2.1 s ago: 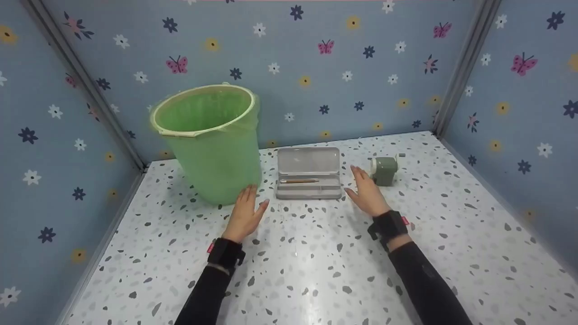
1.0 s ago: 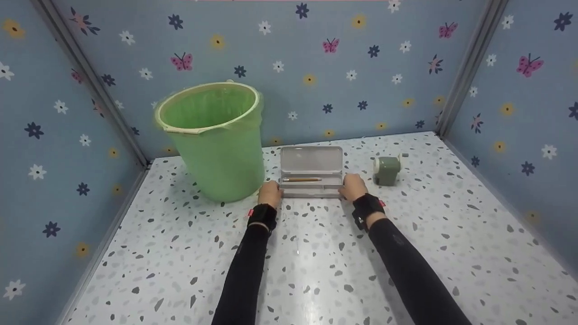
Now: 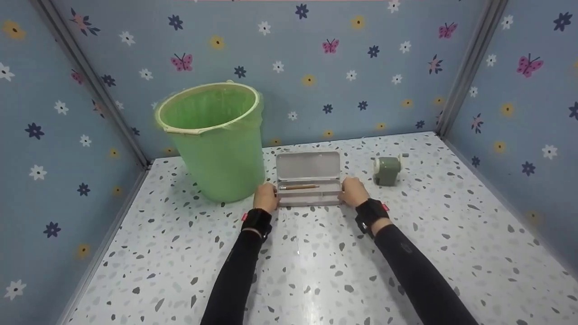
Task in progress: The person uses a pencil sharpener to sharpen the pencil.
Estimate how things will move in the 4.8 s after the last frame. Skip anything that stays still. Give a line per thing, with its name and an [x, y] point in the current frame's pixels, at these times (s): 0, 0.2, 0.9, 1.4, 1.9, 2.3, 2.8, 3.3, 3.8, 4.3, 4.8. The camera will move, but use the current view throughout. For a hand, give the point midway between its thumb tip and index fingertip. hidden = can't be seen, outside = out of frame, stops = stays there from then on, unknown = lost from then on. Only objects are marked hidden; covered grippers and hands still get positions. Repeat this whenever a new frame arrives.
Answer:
gray pencil case: [309, 180] [307, 184] [301, 196] [294, 206] stops
wooden pencil: [300, 187] [298, 191] [291, 203] [285, 213] [283, 217] [284, 216] [284, 217] [284, 217] [284, 212] stops
left hand: [271, 192] [269, 197] [263, 211] [255, 222] [253, 227] [268, 211] stops
right hand: [335, 192] [334, 195] [330, 207] [324, 215] [324, 219] [323, 219] [323, 219] [324, 220] [341, 182] [372, 162] [378, 161]

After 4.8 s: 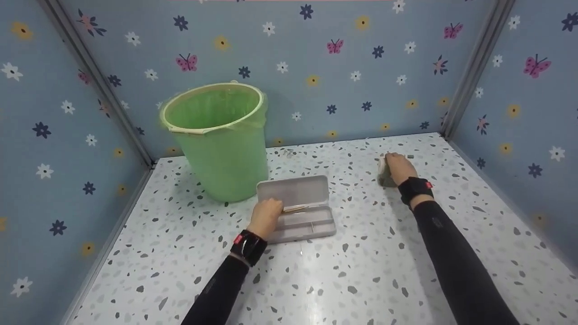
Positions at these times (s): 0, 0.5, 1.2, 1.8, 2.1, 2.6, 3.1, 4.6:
wooden pencil: [289, 209] [289, 209] [288, 209] [288, 208] [288, 209] [297, 207] [311, 208] [332, 208]
green hand-crank pencil sharpener: [388, 172] [388, 173] [385, 186] [370, 200] [363, 206] [357, 210] stops
left hand: [271, 209] [272, 208] [272, 208] [274, 209] [273, 208] [282, 205] [296, 205] [319, 205]
right hand: [383, 161] [382, 167] [378, 179] [364, 193] [356, 198] stops

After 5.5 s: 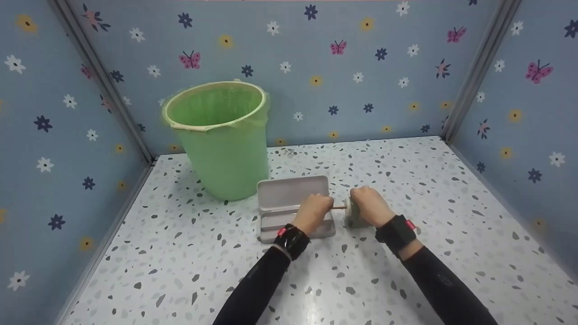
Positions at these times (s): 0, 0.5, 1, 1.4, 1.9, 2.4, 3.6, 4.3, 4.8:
wooden pencil: [336, 208] [340, 207] [341, 207] [341, 208] [337, 208] [323, 209] stops
left hand: [324, 210] [324, 207] [327, 204] [327, 204] [332, 203] [356, 200] stops
right hand: [352, 202] [351, 202] [349, 201] [351, 202] [351, 200] [376, 214] [376, 204] [375, 193] [372, 188]

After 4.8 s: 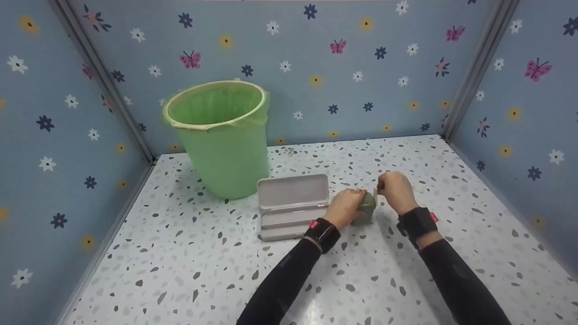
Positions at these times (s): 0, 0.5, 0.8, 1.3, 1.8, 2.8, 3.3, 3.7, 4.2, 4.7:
right hand: [371, 186] [368, 189] [369, 195] [370, 205] [371, 210] [372, 215] [374, 215] [373, 213] [374, 208] [374, 199]

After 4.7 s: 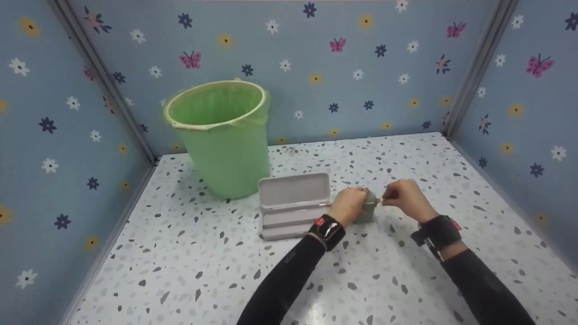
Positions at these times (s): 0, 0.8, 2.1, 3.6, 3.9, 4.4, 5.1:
right hand: [376, 197] [376, 191] [370, 190] [375, 210] [375, 203] [376, 193] [370, 183]

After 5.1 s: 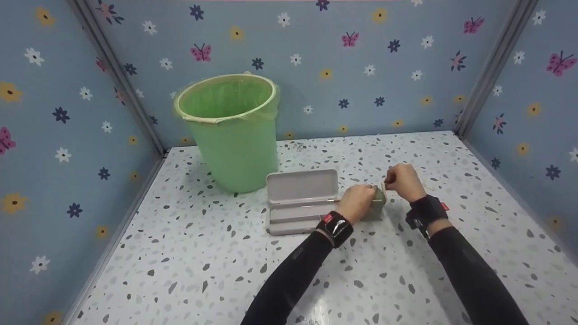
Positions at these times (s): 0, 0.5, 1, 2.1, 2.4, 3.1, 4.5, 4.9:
right hand: [379, 181] [378, 187] [379, 197] [383, 209] [383, 209] [385, 206] [381, 180] [379, 185]

